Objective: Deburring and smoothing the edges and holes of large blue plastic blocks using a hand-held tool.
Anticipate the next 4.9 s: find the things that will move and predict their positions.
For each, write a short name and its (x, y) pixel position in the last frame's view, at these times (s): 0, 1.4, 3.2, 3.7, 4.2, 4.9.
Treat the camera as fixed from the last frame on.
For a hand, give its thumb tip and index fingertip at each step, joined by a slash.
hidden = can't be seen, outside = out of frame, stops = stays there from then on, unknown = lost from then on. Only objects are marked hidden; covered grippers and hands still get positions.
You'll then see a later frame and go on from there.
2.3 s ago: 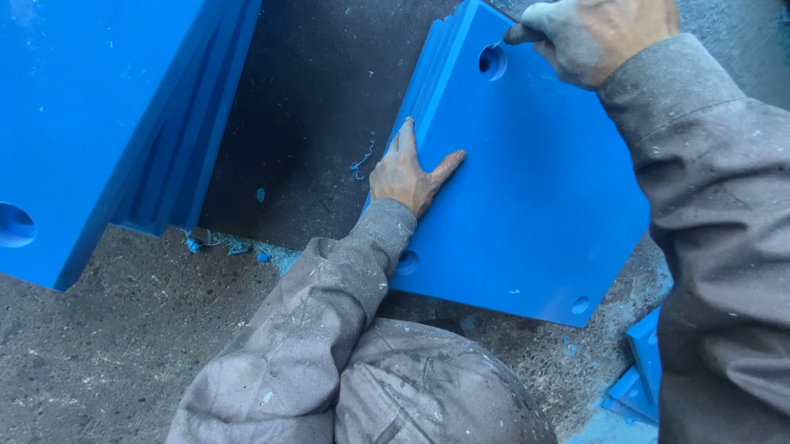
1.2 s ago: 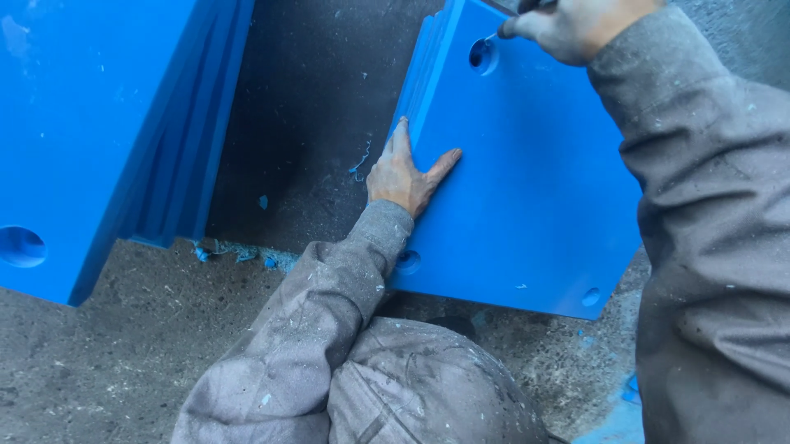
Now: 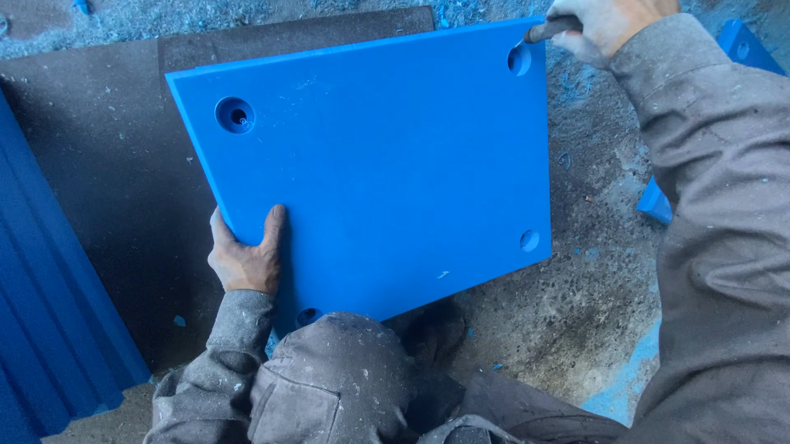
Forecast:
hand-held deburring tool: (552, 27) (544, 55) hidden (130, 167) (138, 180) (468, 273)
blue plastic block with four holes: hidden hidden outside outside outside (195, 308)
left hand: (278, 213)/(227, 202) (271, 206)/(223, 196) outside outside outside outside
right hand: (556, 42)/(563, 20) (548, 47)/(555, 48) (301, 87)/(305, 87) (103, 202)/(162, 192) (89, 217)/(134, 164) (432, 291)/(449, 264)

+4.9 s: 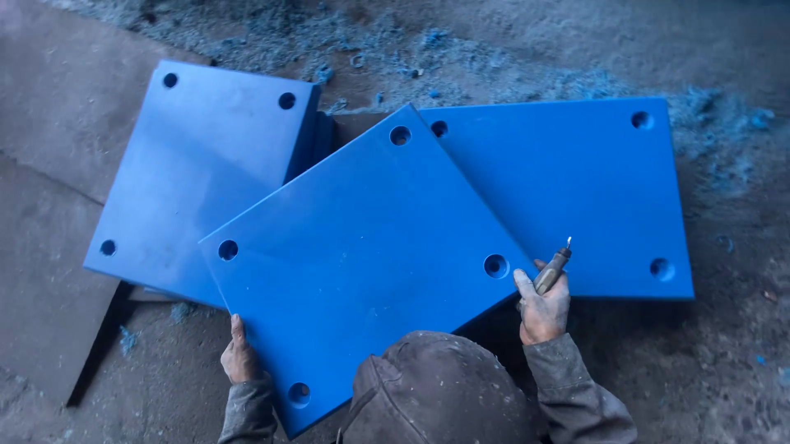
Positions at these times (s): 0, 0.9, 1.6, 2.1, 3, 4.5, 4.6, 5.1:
hand-held deburring tool: (552, 270) (745, 272) (728, 275) (715, 267) (701, 252) (578, 286) (524, 274) (461, 247)
blue plastic block with four holes: (360, 265) (536, 219) (540, 204) (527, 193) (544, 213) stops
left hand: (243, 330)/(242, 326) (410, 222)/(393, 211) (444, 265)/(412, 237) (433, 223)/(421, 222) (436, 222)/(421, 222) (431, 241)/(421, 219) stops
right hand: (518, 276)/(537, 264) (717, 274)/(738, 267) (698, 273)/(707, 278) (693, 273)/(708, 281) (702, 257)/(708, 244) (575, 294)/(576, 270) (522, 284)/(520, 261) (463, 256)/(464, 245)

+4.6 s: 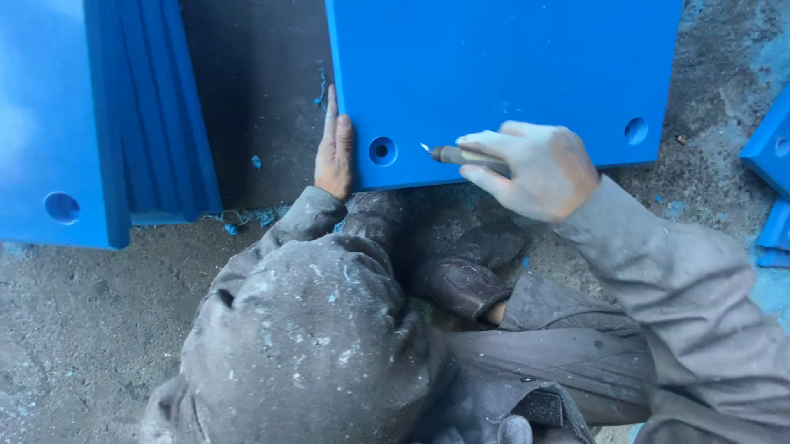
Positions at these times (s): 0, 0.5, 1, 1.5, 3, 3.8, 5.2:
hand-held deburring tool: (469, 157) (385, 120) (390, 129) hidden outside outside outside
left hand: (342, 118)/(327, 87) (345, 116)/(330, 82) (347, 117)/(331, 83) (332, 116)/(326, 80) (371, 76)/(322, 55) (372, 76)/(325, 54) (366, 76)/(317, 53)
right hand: (465, 171)/(465, 139) (389, 133)/(389, 117) (408, 127)/(415, 123) (400, 185)/(401, 175) outside outside outside

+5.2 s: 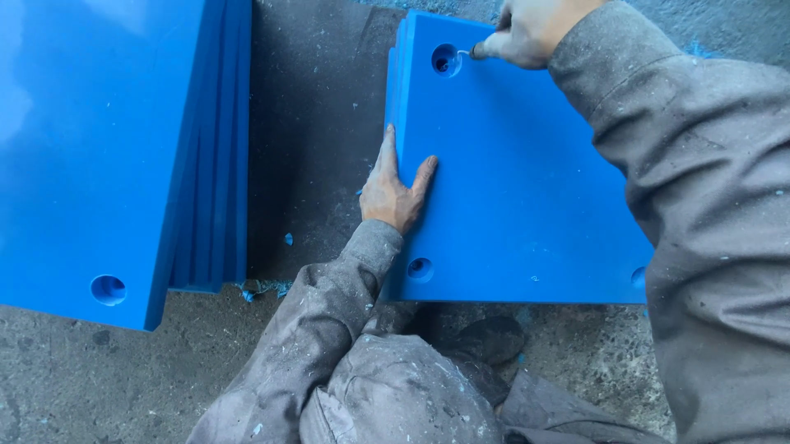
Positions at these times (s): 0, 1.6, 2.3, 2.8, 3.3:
hand-held deburring tool: (483, 51) (684, 119) (712, 102) (734, 87) (670, 81)
blue plastic block with four holes: (531, 173) (531, 173) (531, 173) (531, 173) (542, 161)
left hand: (434, 162)/(385, 128) (421, 165)/(372, 131) (414, 167)/(365, 131) (413, 160)/(366, 126) (417, 154)/(370, 121)
right hand: (474, 51)/(504, 38) (692, 126)/(706, 122) unknown

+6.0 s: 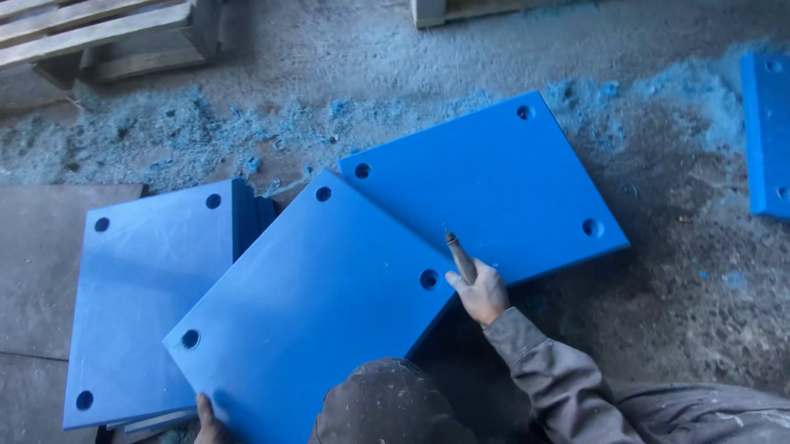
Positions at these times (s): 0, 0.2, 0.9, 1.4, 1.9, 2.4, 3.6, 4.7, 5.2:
hand-held deburring tool: (462, 259) (509, 286) (638, 279) (623, 261) (630, 271) (598, 251) (622, 279) (610, 275) (459, 336)
blue plastic block with four holes: (309, 314) (351, 312) (457, 242) (451, 243) (443, 244) (446, 264) stops
left hand: (225, 410)/(219, 398) (241, 377)/(250, 376) (366, 300)/(348, 288) (365, 295)/(350, 285) (373, 285)/(343, 280) (376, 287)/(350, 283) (373, 298)/(346, 284) (369, 296)/(339, 277) (357, 286)/(331, 267)
right hand: (445, 275)/(456, 270) (497, 296)/(508, 299) (616, 284)/(629, 273) (607, 260)/(618, 266) (626, 274)/(626, 257) (596, 261)/(595, 242) (618, 285)/(625, 274) (611, 277)/(629, 267) (460, 343)/(450, 321)

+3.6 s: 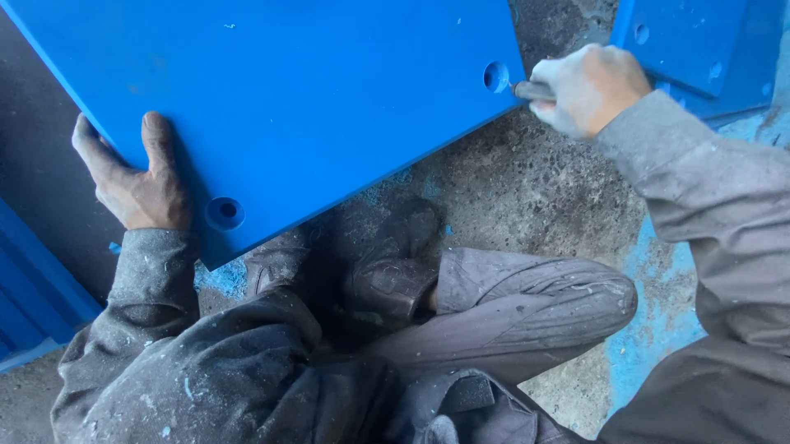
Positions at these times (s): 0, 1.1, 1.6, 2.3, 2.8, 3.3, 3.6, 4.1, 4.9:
hand-held deburring tool: (536, 91) (522, 86) (306, 205) (152, 188) (200, 223) hidden hidden hidden (223, 193)
left hand: (155, 142)/(91, 117) (147, 140)/(66, 104) (111, 122)/(41, 82) (104, 127)/(39, 80) (108, 127)/(52, 84) (114, 124)/(76, 79) (128, 119)/(107, 74) (114, 124)/(85, 77) (89, 128)/(38, 80)
right hand: (529, 101)/(540, 84) (524, 88)/(546, 73) (307, 215)/(288, 180) (163, 181)/(173, 169) (220, 235)/(235, 217) (204, 263)/(220, 261) (155, 250)/(170, 248) (143, 202)/(120, 188) (242, 181)/(247, 169)

